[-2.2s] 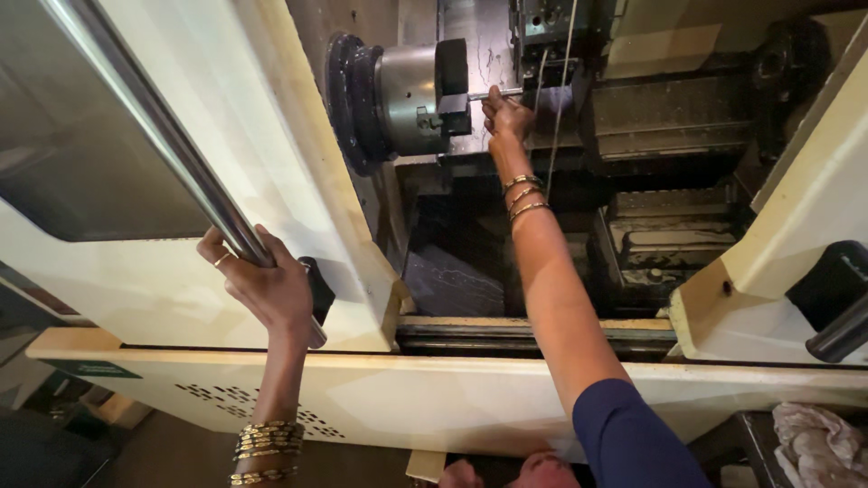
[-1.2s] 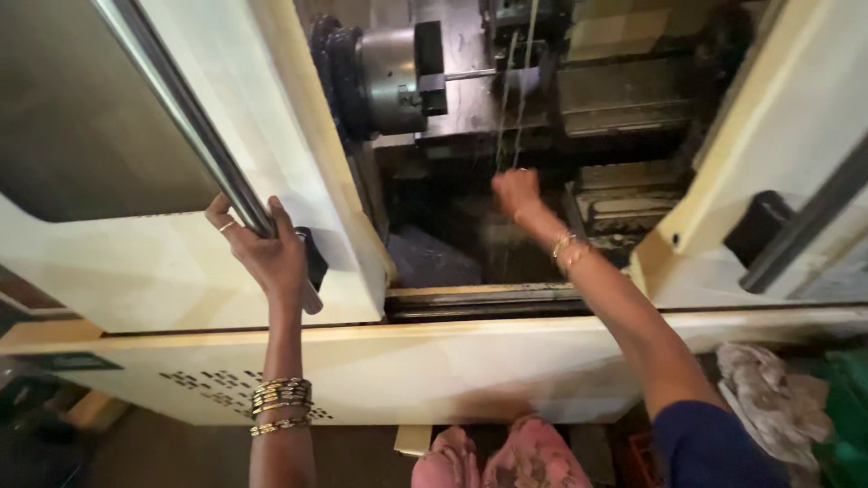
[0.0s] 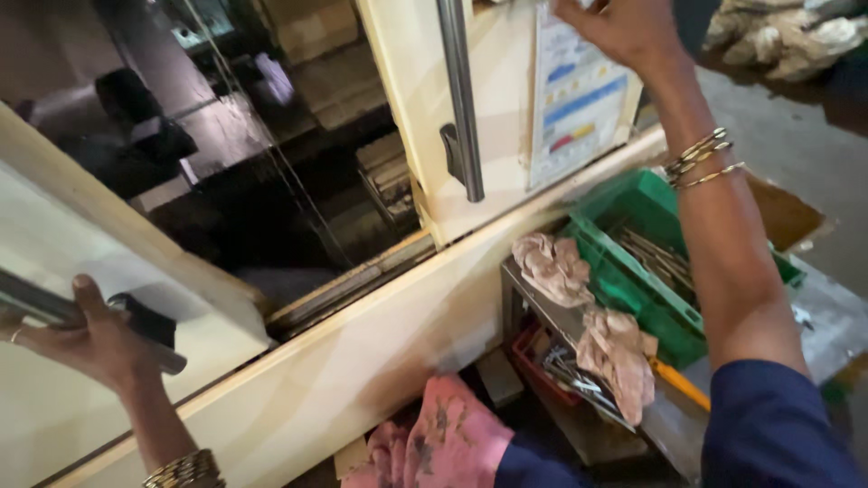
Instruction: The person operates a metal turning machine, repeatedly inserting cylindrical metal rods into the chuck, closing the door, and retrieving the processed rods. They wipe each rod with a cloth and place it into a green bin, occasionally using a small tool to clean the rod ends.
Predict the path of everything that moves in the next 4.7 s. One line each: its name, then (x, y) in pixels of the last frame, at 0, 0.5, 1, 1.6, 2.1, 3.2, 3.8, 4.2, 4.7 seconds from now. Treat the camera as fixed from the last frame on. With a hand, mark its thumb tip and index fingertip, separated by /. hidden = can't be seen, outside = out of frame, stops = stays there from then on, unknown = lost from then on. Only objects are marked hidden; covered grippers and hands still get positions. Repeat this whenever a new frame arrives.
cream sliding machine door with window and bar handle: (81, 319) (179, 255) (183, 206) (230, 135) (191, 211) stops
stained pale pink rag: (552, 267) (544, 268) (549, 265) (537, 259) (528, 261) (380, 348) (415, 353) (464, 337) (435, 378)
left hand: (79, 282)/outside (216, 251)/(151, 247) (313, 196)/(263, 190) (398, 162)/(352, 147) (423, 230)/(375, 219) (392, 352)/(367, 338) (361, 360)/(319, 357) (371, 361)/(349, 362) (409, 362)/(396, 346)
right hand: (550, 32)/(577, 17) (540, 264)/(544, 243) (546, 311)/(552, 278) (539, 267)/(531, 244) (554, 260)/(550, 251) (432, 362)/(421, 348) (461, 321)/(438, 304) (465, 312)/(455, 310) (425, 394)/(406, 381)

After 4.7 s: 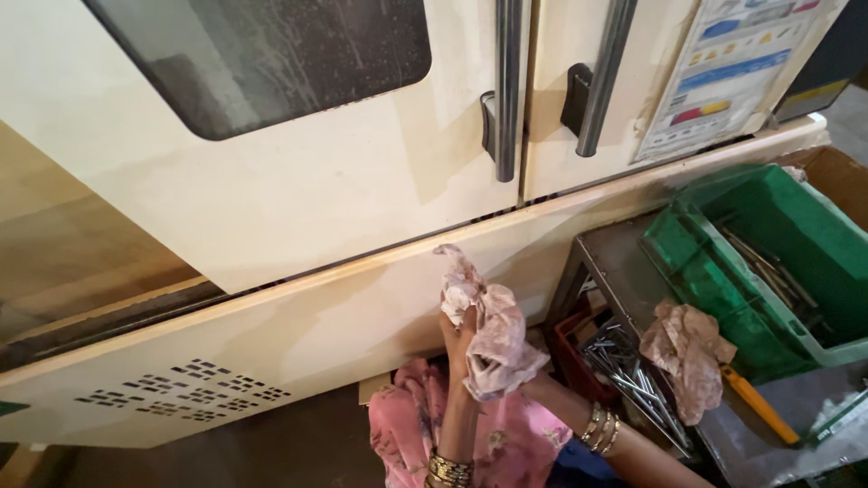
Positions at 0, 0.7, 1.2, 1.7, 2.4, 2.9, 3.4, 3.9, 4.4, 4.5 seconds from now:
stained pale pink rag: (488, 329) (511, 311) (525, 293) (623, 233) stops
left hand: (472, 305)/(460, 288) (439, 290)/(413, 271) (532, 313)/(521, 279) (530, 297)/(529, 269) (465, 243)/(441, 224) (542, 30)/(505, 7) (537, 39)/(543, 64) stops
right hand: (487, 336)/(467, 321) (530, 284)/(516, 269) (539, 275)/(526, 246) (594, 225)/(605, 202) (675, 160)/(692, 154) (693, 135)/(710, 145) (703, 131)/(730, 123) (697, 134)/(723, 128) stops

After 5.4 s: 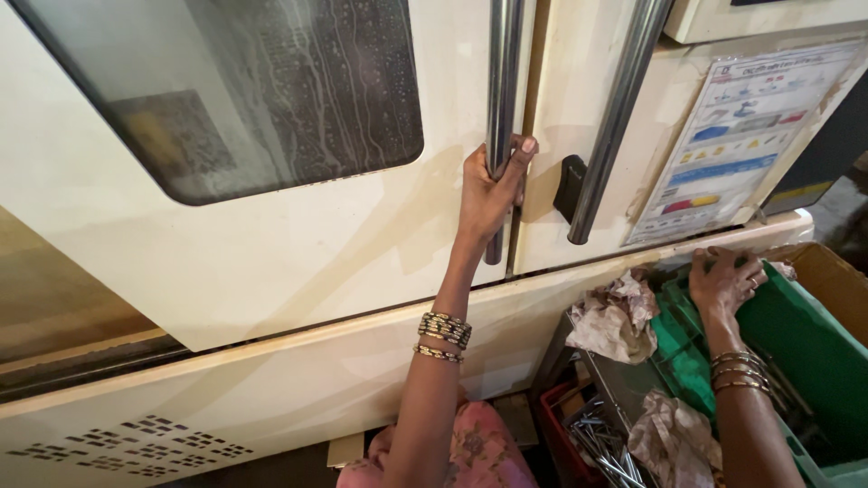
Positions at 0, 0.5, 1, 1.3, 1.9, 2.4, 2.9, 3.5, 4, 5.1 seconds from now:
cream sliding machine door with window and bar handle: (289, 159) (289, 159) (289, 159) (289, 159) (285, 149) (279, 154) (255, 157) (255, 168) (242, 175) (289, 205)
left hand: (532, 142)/(534, 157) (532, 143)/(531, 157) (532, 142)/(532, 156) (532, 142)/(529, 158) (525, 144)/(522, 157) (488, 149)/(484, 159) (448, 145)/(448, 160) (414, 145)/(419, 159) (409, 139)/(413, 158) (357, 155)/(359, 170)
right hand: (690, 233)/(717, 234) (690, 232)/(717, 232) (692, 235)/(716, 235) (690, 235)/(716, 235) (700, 239)/(722, 229) (703, 234)/(731, 223) (717, 227)/(736, 221) (744, 243)/(801, 232) (765, 315)/(770, 310) (805, 278)/(808, 274)

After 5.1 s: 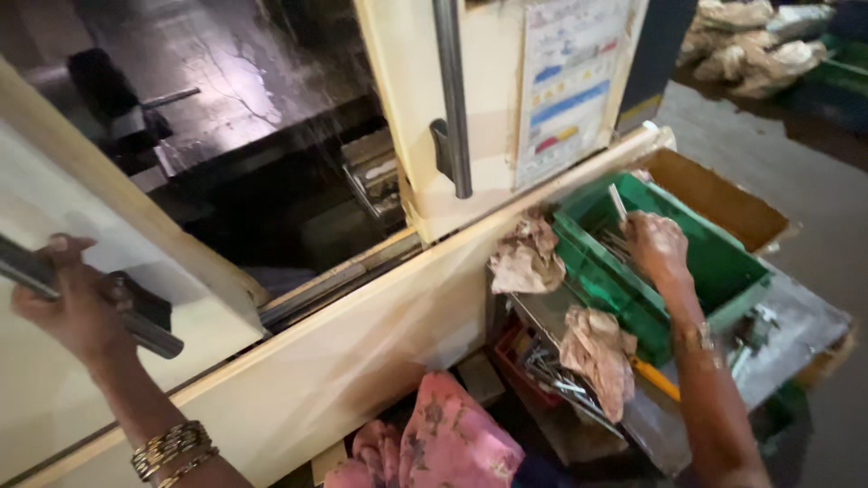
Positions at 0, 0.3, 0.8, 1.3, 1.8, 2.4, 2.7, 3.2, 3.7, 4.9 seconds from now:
cream sliding machine door with window and bar handle: (75, 291) outside outside stops
short steel rod: (170, 98) (170, 98) (170, 98) (170, 98) (170, 98) (202, 74) (191, 62) (216, 66) (186, 75) (170, 109)
short steel rod: (620, 206) (466, 222) (389, 220) (335, 239) (243, 115) (201, 82) (183, 79) (185, 79) (176, 80) (167, 82)
left hand: (64, 240)/(82, 254) (89, 234)/(104, 239) (103, 219)/(132, 236) (119, 217)/(142, 235) (133, 216)/(149, 238) (135, 218)/(151, 243) (136, 219)/(153, 245) (136, 219)/(151, 242) (138, 219)/(148, 241) (133, 218)/(143, 245)
right hand: (612, 220)/(615, 215) (468, 237)/(462, 221) (398, 222)/(374, 221) (332, 226)/(322, 234) (208, 79)/(206, 93) (225, 32)/(200, 45) (207, 29)/(179, 49) (185, 38)/(199, 49) (174, 82)/(163, 57) (182, 140)/(171, 68)

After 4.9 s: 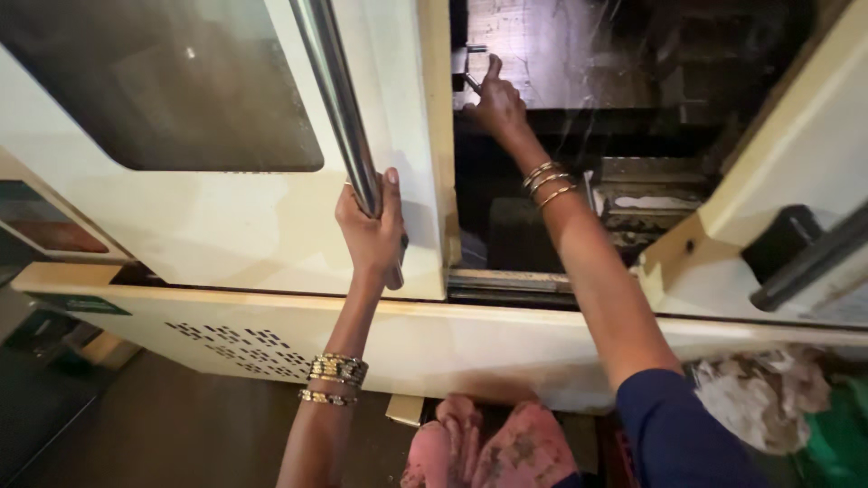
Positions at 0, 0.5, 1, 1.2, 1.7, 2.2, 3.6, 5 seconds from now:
cream sliding machine door with window and bar handle: (237, 136) (237, 136) (357, 157) (400, 157) (494, 166) (568, 155) (624, 235) (624, 235)
short steel rod: (473, 85) (780, 192) outside outside (737, 389) (696, 435) (672, 447) (753, 473)
left hand: (393, 173)/(386, 197) (383, 175)/(372, 196) (442, 174)/(431, 192) (489, 183)/(472, 194) (625, 212)/(588, 177) (696, 216)/(657, 172) (669, 450)/(678, 400) outside/(711, 415)
right hand: (457, 107)/(487, 36) (756, 180)/(815, 117) outside outside (717, 384)/(737, 381) (688, 442)/(696, 422) (681, 463)/(695, 428) (755, 459)/(735, 447)

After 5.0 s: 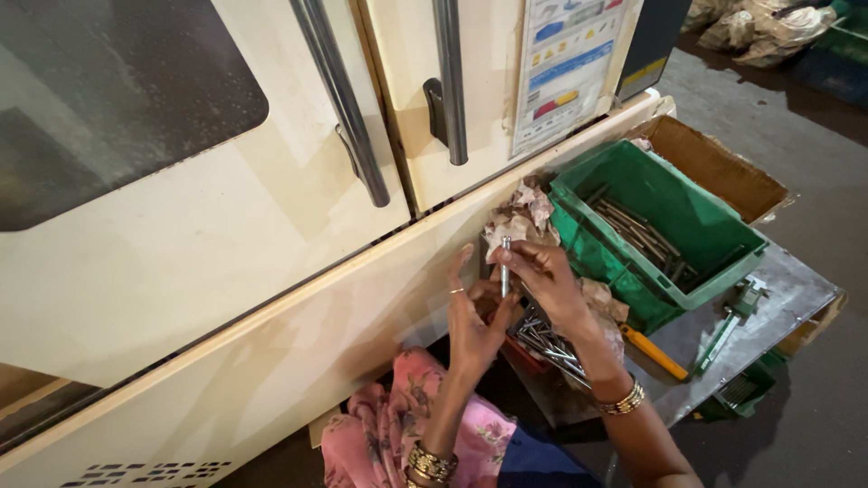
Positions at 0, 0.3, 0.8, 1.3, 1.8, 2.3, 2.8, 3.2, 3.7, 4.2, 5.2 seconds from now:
short steel rod: (505, 267) (500, 274) (494, 270) (496, 274) (499, 272) (483, 255) (482, 270) (481, 253) (478, 257) (475, 255) (463, 257)
left hand: (510, 294)/(463, 247) (502, 297)/(460, 256) (494, 290)/(460, 255) (491, 294)/(458, 258) (498, 289)/(474, 258) (484, 275)/(439, 244) (494, 269)/(468, 255) (480, 273)/(439, 249) (485, 270)/(441, 250) (476, 272)/(468, 251) (468, 275)/(444, 250)
right hand: (501, 258)/(492, 259) (493, 273)/(491, 266) (490, 266)/(486, 273) (483, 279)/(484, 283) (499, 266)/(506, 281) (488, 260)/(477, 257) (498, 243)/(486, 251) (476, 260)/(473, 256) (487, 235)/(470, 249) (472, 257)/(466, 257) (468, 264)/(459, 254)

